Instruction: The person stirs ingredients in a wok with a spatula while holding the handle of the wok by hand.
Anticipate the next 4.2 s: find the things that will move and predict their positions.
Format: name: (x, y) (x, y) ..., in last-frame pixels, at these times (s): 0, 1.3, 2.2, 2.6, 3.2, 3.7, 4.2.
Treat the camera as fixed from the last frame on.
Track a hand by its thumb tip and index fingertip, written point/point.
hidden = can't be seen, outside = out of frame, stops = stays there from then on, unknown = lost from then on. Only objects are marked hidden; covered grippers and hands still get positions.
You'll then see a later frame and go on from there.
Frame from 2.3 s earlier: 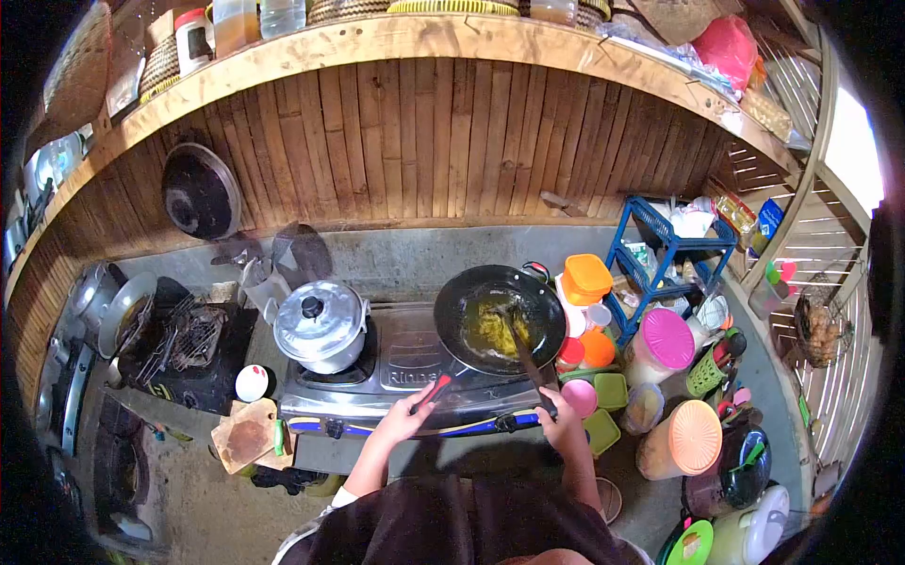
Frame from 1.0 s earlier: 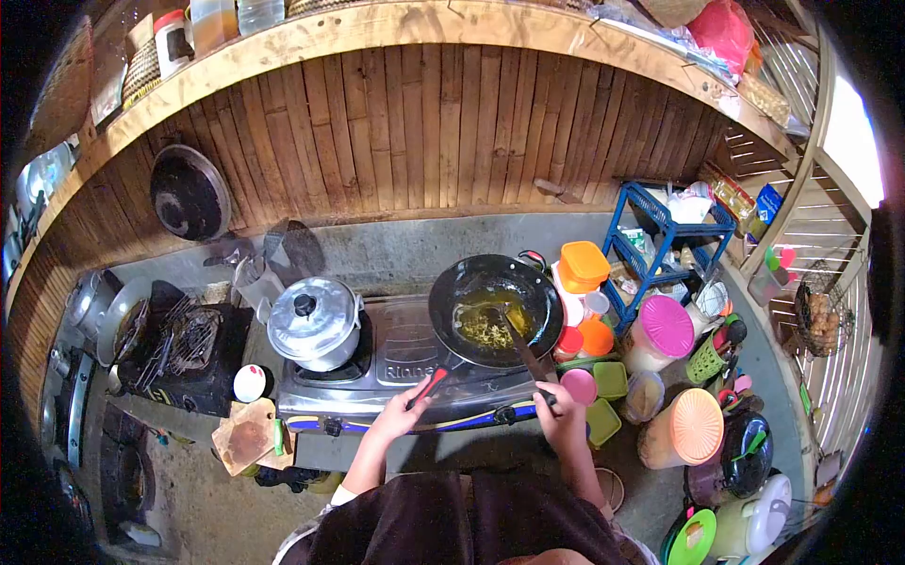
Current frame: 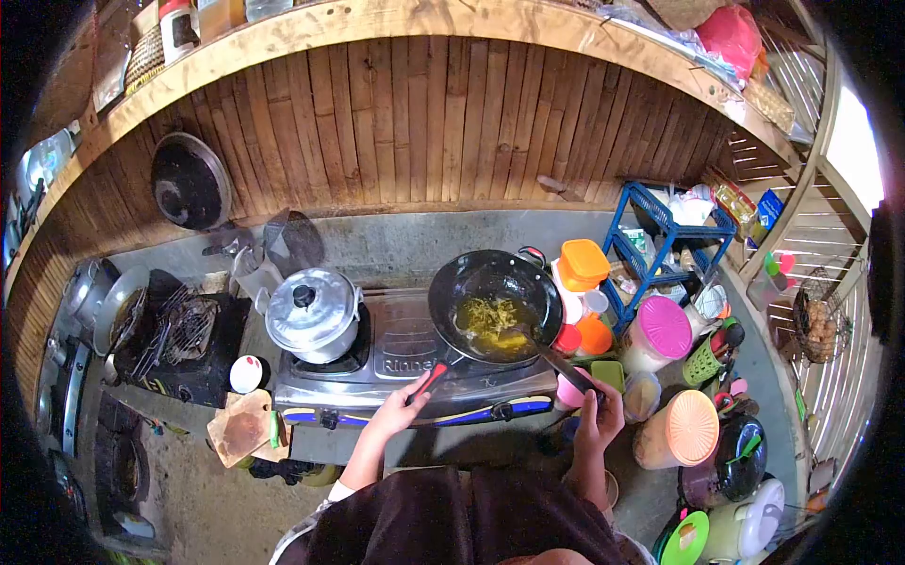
long dark-handled spatula: (554, 360) (540, 351) (529, 353) (525, 349) (563, 365) (537, 352) (522, 345)
right hand: (588, 388)/(594, 380) (559, 387)/(560, 374) (545, 394)/(547, 383) (532, 396)/(541, 374) (601, 394)/(607, 384) (555, 391)/(560, 378) (535, 398)/(539, 378)

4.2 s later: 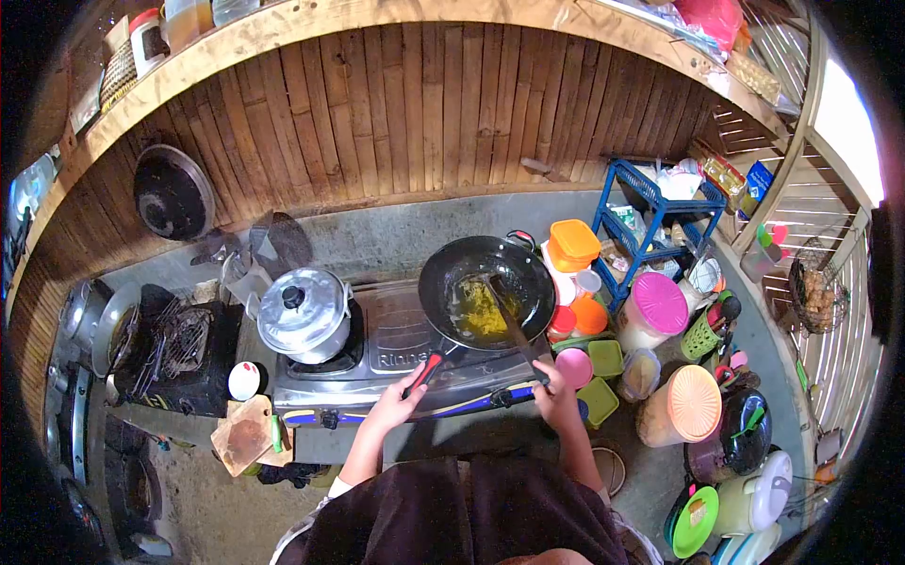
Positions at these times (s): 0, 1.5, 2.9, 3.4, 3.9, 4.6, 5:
long dark-handled spatula: (516, 331) (520, 332) (519, 329) (540, 336) (556, 349) (515, 329) (545, 337)
right hand: (533, 383)/(535, 363) (532, 376)/(539, 359) (537, 376)/(542, 359) (568, 373)/(576, 358) (604, 374)/(605, 366) (539, 374)/(546, 359) (586, 368)/(590, 358)

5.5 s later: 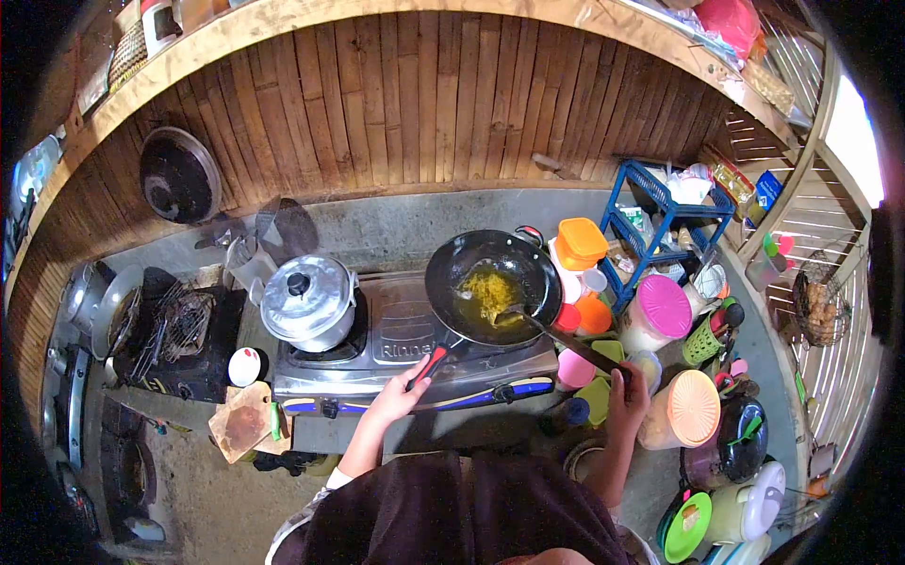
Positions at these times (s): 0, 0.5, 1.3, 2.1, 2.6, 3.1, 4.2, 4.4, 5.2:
long dark-handled spatula: (568, 342) (538, 328) (570, 341) (519, 324) (554, 336) (563, 340) (565, 338) (567, 343) (519, 323)
right hand: (615, 370)/(620, 363) (561, 369)/(568, 354) (616, 374)/(618, 369) (543, 367)/(550, 361) (606, 364)/(606, 361) (612, 366)/(612, 363) (604, 373)/(606, 365) (614, 375)/(615, 367) (533, 367)/(536, 352)

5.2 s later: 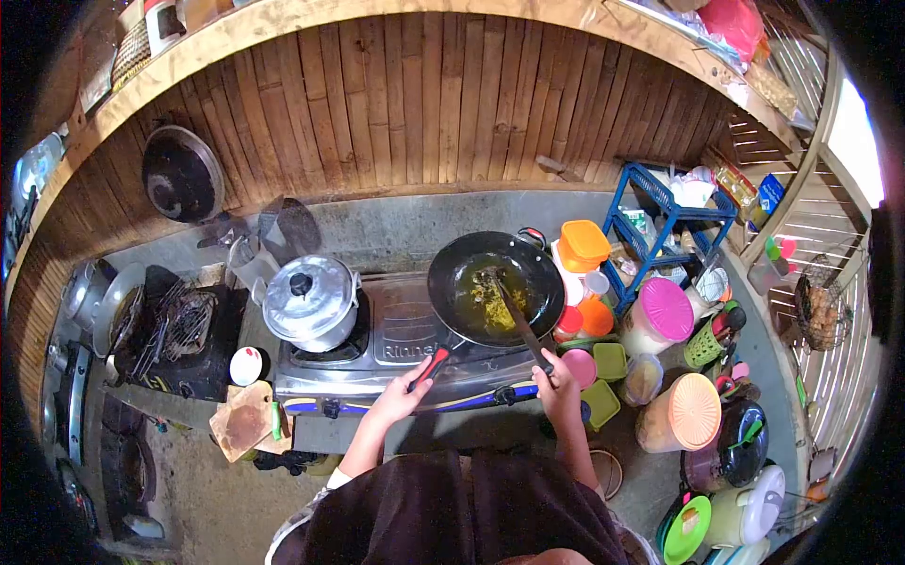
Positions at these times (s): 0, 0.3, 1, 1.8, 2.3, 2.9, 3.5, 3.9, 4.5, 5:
long dark-handled spatula: (522, 325) (542, 327) (574, 351) (527, 318) (520, 299) (540, 319) (569, 348) (578, 349) (569, 343) (535, 326)
right hand: (535, 370)/(538, 355) (572, 367)/(577, 354) (627, 377)/(627, 367) (550, 353)/(562, 335) (539, 328)/(542, 307) (572, 351)/(570, 329) (610, 374)/(601, 355) (632, 377)/(622, 356) (615, 367)/(605, 348) (573, 355)/(566, 332)

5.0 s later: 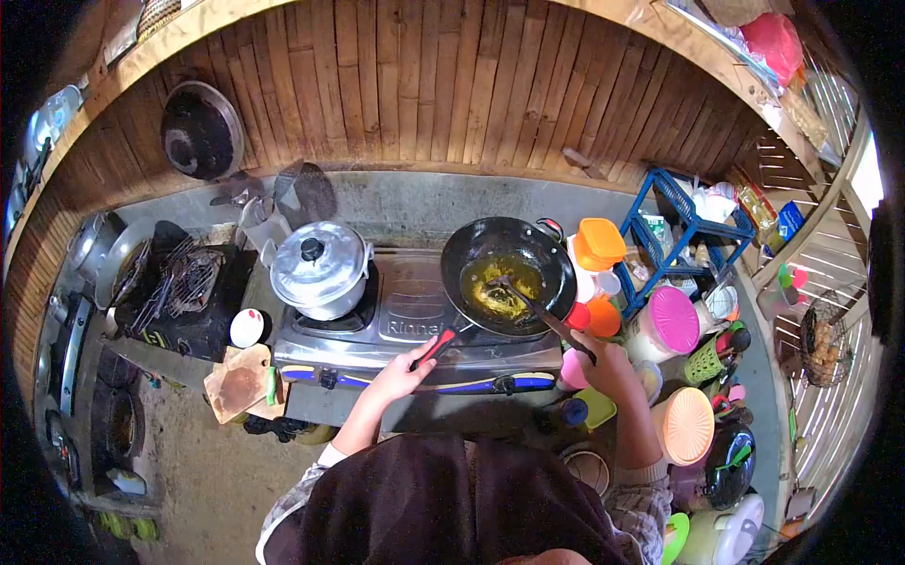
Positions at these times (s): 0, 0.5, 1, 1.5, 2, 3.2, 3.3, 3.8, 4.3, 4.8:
long dark-handled spatula: (546, 318) (553, 329) (542, 324) (555, 317) (564, 320) (567, 330) (563, 329) (557, 307) (541, 306) (564, 353)
right hand: (580, 352)/(576, 328) (590, 363)/(585, 343) (578, 363)/(572, 340) (588, 351)/(585, 329) (596, 352)/(593, 333) (596, 365)/(594, 343) (594, 365)/(591, 346) (575, 336)/(575, 319) (557, 338)/(563, 319) (597, 388)/(602, 379)

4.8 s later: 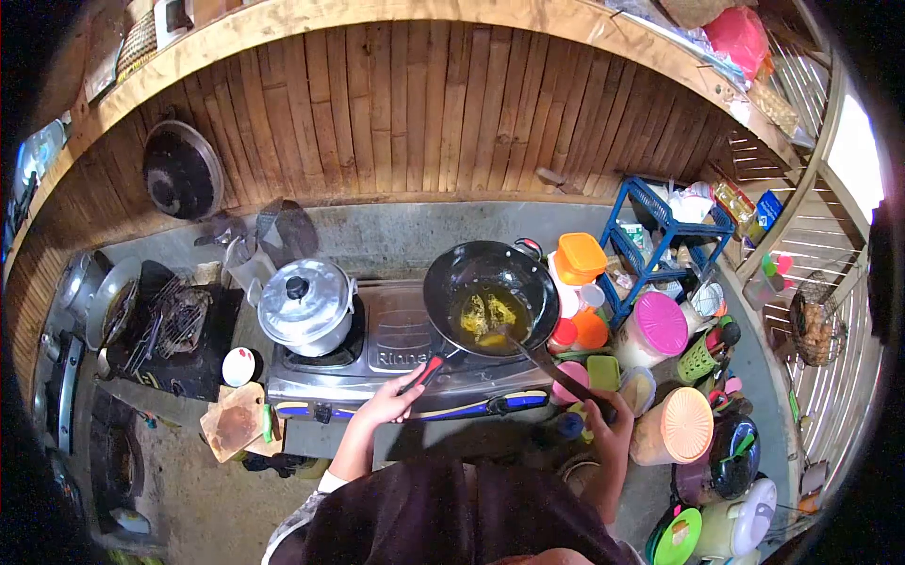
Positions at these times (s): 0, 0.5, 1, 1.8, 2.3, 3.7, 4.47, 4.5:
long dark-handled spatula: (552, 370) (535, 356) (512, 345) (550, 356) (517, 333) (507, 348) (540, 348) (544, 352)
right hand: (588, 401)/(592, 392) (556, 394)/(565, 380) (528, 392)/(537, 372) (580, 387)/(584, 380) (526, 385)/(536, 362) (532, 387)/(534, 374) (568, 382)/(573, 371) (572, 382)/(576, 372)

